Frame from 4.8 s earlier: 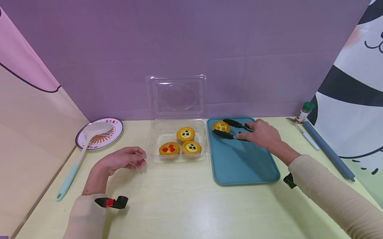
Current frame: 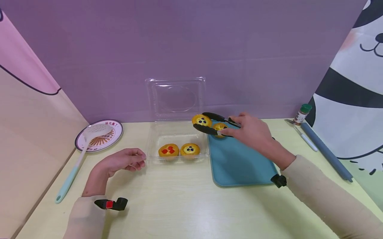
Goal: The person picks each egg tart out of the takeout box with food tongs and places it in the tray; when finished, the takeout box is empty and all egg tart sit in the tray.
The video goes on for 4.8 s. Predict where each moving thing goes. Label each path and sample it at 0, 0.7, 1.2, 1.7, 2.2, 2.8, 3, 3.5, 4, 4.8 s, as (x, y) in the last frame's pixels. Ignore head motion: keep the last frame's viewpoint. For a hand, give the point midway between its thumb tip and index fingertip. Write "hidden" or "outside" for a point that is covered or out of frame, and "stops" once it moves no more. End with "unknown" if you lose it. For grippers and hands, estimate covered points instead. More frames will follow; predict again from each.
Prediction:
black-tipped food tongs: (221, 127) (249, 126) (257, 130) (256, 132) (256, 133) (256, 133) (256, 133) (256, 133) (256, 133) (249, 131)
egg tart with blueberries: (202, 121) (230, 119) (239, 124) (240, 127) stops
right hand: (220, 125) (247, 125) (252, 129) (252, 131) (252, 132) (252, 132) (252, 132) (252, 132) (253, 132) (247, 131)

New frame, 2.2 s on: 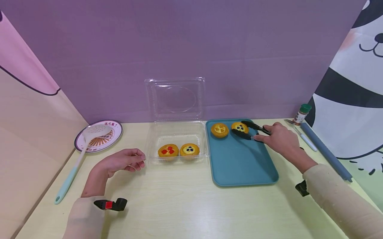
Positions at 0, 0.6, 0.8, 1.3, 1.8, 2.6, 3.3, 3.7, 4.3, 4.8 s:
black-tipped food tongs: (256, 133) (256, 133) (256, 133) (256, 133) (255, 133) (249, 132) (209, 143) (202, 143) (198, 143) (194, 141)
right hand: (252, 132) (252, 132) (252, 132) (252, 132) (253, 132) (247, 131) (206, 141) (198, 139) (191, 140) (187, 138)

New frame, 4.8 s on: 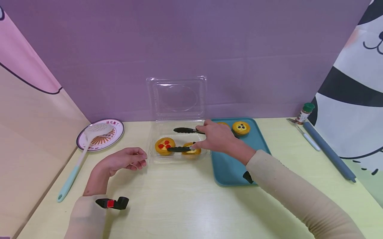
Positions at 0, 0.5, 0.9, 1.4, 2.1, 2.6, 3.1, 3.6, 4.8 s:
black-tipped food tongs: (195, 140) (190, 142) (188, 145) (187, 145) (186, 144) (186, 141) (192, 141) (207, 137) (249, 141)
egg tart with red fruit: (165, 145) (164, 145) (164, 145) (164, 145) (165, 144) (166, 140) (170, 139) (184, 133) (226, 134)
right hand: (189, 137) (184, 139) (182, 141) (180, 142) (179, 141) (181, 139) (188, 138) (204, 135) (245, 139)

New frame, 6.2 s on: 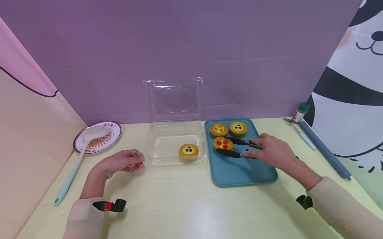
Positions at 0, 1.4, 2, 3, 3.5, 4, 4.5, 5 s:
black-tipped food tongs: (244, 149) (244, 150) (244, 149) (245, 143) (242, 142) (232, 141) (220, 140) (215, 141)
right hand: (241, 147) (240, 148) (239, 147) (242, 142) (238, 140) (227, 138) (214, 138) (207, 139)

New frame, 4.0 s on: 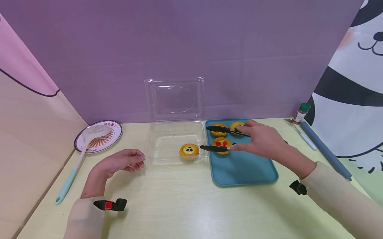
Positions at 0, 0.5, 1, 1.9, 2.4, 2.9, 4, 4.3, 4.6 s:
black-tipped food tongs: (232, 141) (220, 140) (215, 141) (208, 139) (207, 135) (203, 138) (201, 141) stops
egg tart with blueberries: (189, 151) (189, 151) (189, 151) (185, 146) (182, 141) stops
right hand: (228, 138) (215, 138) (207, 139) (200, 137) (198, 133) (197, 135) (195, 139) stops

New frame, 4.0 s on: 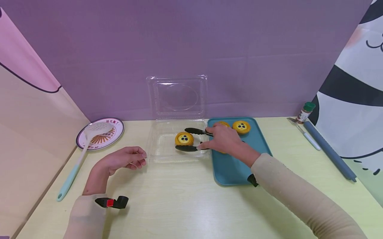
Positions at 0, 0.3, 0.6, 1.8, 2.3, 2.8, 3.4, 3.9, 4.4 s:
black-tipped food tongs: (203, 140) (202, 141) (202, 141) (205, 138) (213, 137) (226, 138) (242, 141) (257, 142) (264, 144)
egg tart with blueberries: (184, 139) (184, 139) (184, 140) (185, 136) (193, 134) (204, 133) (220, 134) (235, 135) (243, 139)
right hand: (197, 137) (196, 138) (195, 139) (200, 136) (208, 136) (222, 136) (239, 139) (252, 140) (259, 144)

